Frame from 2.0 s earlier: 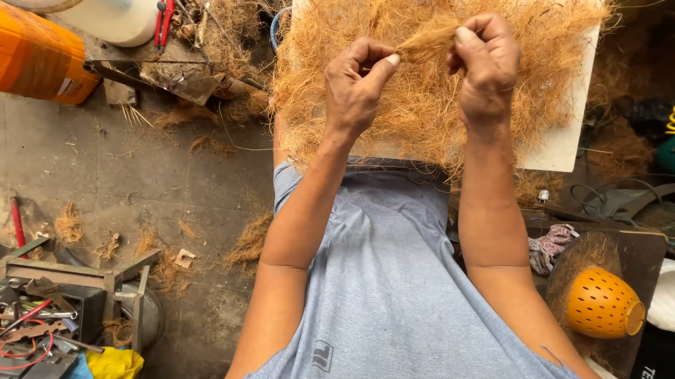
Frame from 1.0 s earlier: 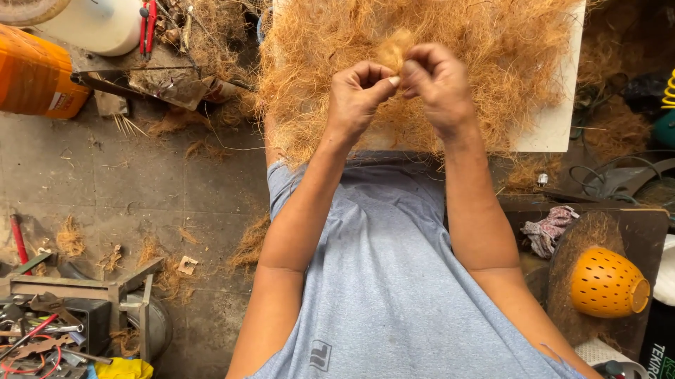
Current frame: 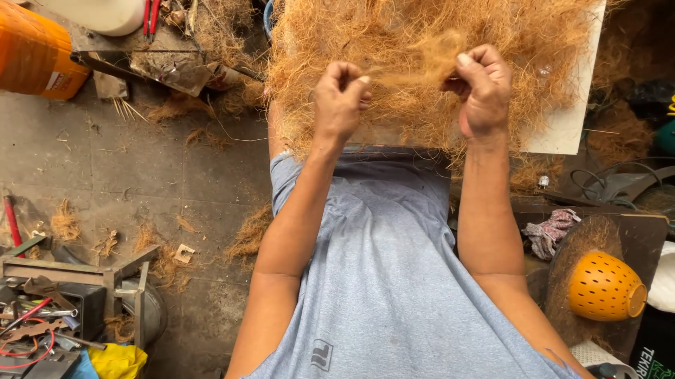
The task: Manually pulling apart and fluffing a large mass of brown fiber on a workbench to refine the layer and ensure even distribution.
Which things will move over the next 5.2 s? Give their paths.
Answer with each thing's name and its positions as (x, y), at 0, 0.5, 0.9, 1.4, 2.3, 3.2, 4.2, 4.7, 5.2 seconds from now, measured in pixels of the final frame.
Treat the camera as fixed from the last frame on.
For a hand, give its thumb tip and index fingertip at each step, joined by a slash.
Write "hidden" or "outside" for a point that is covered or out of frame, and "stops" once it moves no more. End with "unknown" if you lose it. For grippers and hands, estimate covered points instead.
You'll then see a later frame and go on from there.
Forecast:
mass of brown coconut fiber: (427, 61) (427, 61) (427, 61) (416, 63) (430, 58) (439, 52) (439, 52) (445, 54) (446, 53)
small tuft of brown fiber: (424, 63) (421, 86) (402, 81) hidden hidden hidden hidden hidden hidden
left hand: (369, 75)/(367, 73) (378, 75)/(375, 76) (374, 68)/(373, 73) (338, 46)/(336, 38) (296, 21)/(283, 5) (397, 47)/outside (442, 51)/(431, 52) (382, 62)/(370, 71) outside
right hand: (457, 57)/(461, 69) (473, 60)/(482, 57) (434, 66)/(437, 68) (466, 48)/(465, 44) (373, 81)/(372, 54) (401, 49)/(396, 40) (515, 15)/(518, 23) outside unknown

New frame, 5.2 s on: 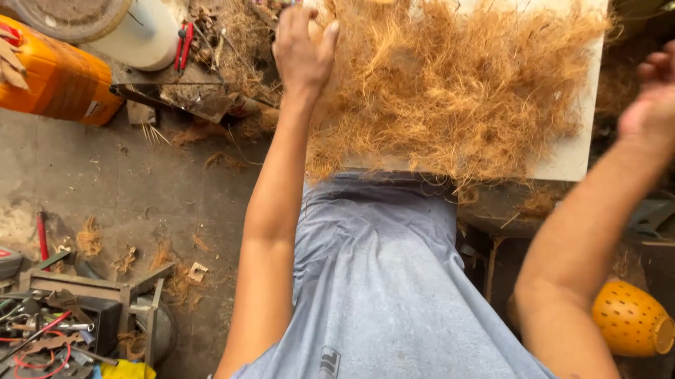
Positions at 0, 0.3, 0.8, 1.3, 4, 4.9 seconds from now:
mass of brown coconut fiber: (443, 89) (438, 84) (445, 87) (435, 87) (426, 91) (422, 99)
left hand: (334, 25)/(317, 11) (326, 5)/(328, 12) (322, 23)/(324, 27) (333, 38)/outside (484, 57)/(488, 29) (476, 109)/(472, 108)

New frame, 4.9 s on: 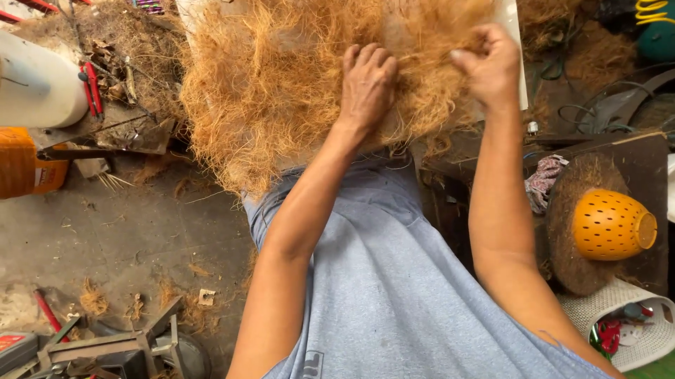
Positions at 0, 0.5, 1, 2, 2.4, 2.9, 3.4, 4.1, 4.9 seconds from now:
mass of brown coconut fiber: (332, 79) (321, 78) (323, 80) (315, 83) (314, 83) (318, 86) stops
left hand: (396, 70)/(392, 70) (401, 108)/(413, 83) (405, 83)/(395, 87) (377, 119)/(392, 102) (410, 92)/(430, 76) (420, 92)/(418, 82) (410, 84)/(398, 55) (449, 88)/(448, 81) (481, 93)/(479, 81)
right hand: (456, 54)/(466, 34) (456, 59)/(456, 45) (469, 58)/(474, 64) (479, 37)/(480, 42) (480, 39)/(482, 41) (463, 49)/(461, 49) (505, 42)/(506, 29) (475, 45)/(477, 59) (503, 52)/(510, 49)

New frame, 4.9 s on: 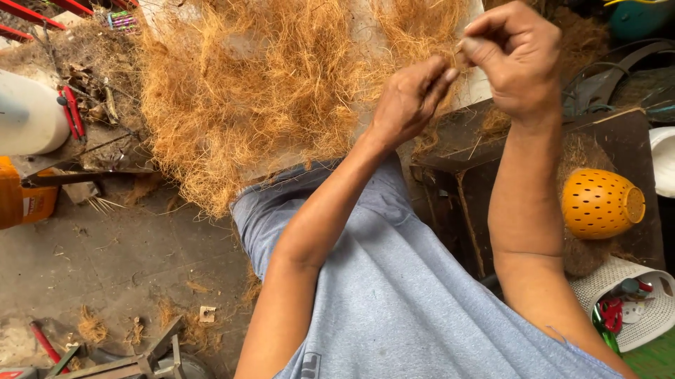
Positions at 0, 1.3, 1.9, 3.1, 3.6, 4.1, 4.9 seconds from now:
left hand: (452, 76)/(450, 64) (349, 45)/(351, 30) (427, 75)/(423, 71) (388, 50)/(394, 54) (425, 71)/(412, 87) (425, 72)/(411, 86) (420, 82)/(416, 77)
right hand: (469, 33)/(474, 30) (634, 10)/(642, 2) (442, 70)/(442, 59) (425, 46)/(422, 51) outside/(494, 17) (479, 45)/(475, 40) outside

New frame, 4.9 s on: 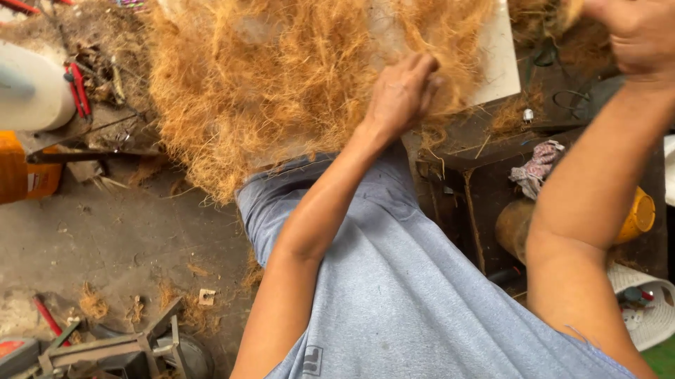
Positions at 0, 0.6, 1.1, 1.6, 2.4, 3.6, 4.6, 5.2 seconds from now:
mass of brown coconut fiber: (311, 79) (321, 72) (314, 71) (325, 69) stops
left hand: (437, 78)/(434, 72) (427, 4)/outside (377, 25)/(368, 16) (335, 45)/(331, 35) (316, 32)/(312, 27) (342, 30)/(342, 41) (350, 50)/(350, 55) (344, 43)/(330, 22)
right hand: outside (444, 23)/outside outside (353, 55)/(363, 41) (403, 9)/(413, 7) (420, 1)/(417, 17) (366, 38)/(366, 44) (427, 15)/(412, 12)

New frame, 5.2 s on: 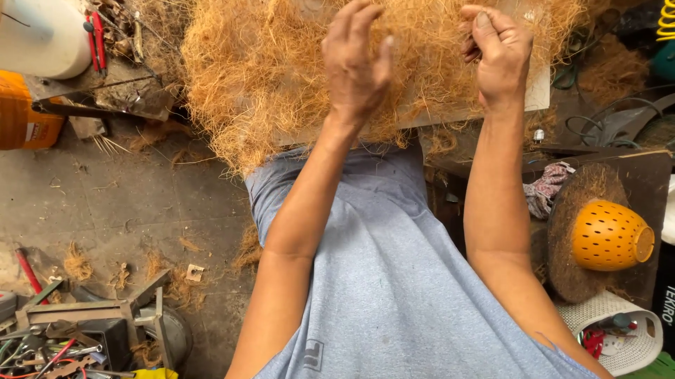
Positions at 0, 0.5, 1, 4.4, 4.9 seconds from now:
mass of brown coconut fiber: (369, 63) (373, 61) (373, 61) (364, 44) (359, 39)
left hand: (388, 35)/(379, 11) (441, 15)/(437, 11) outside outside outside
right hand: (478, 19)/(462, 13) (443, 32)/(440, 46) (469, 43)/(473, 25) outside unknown

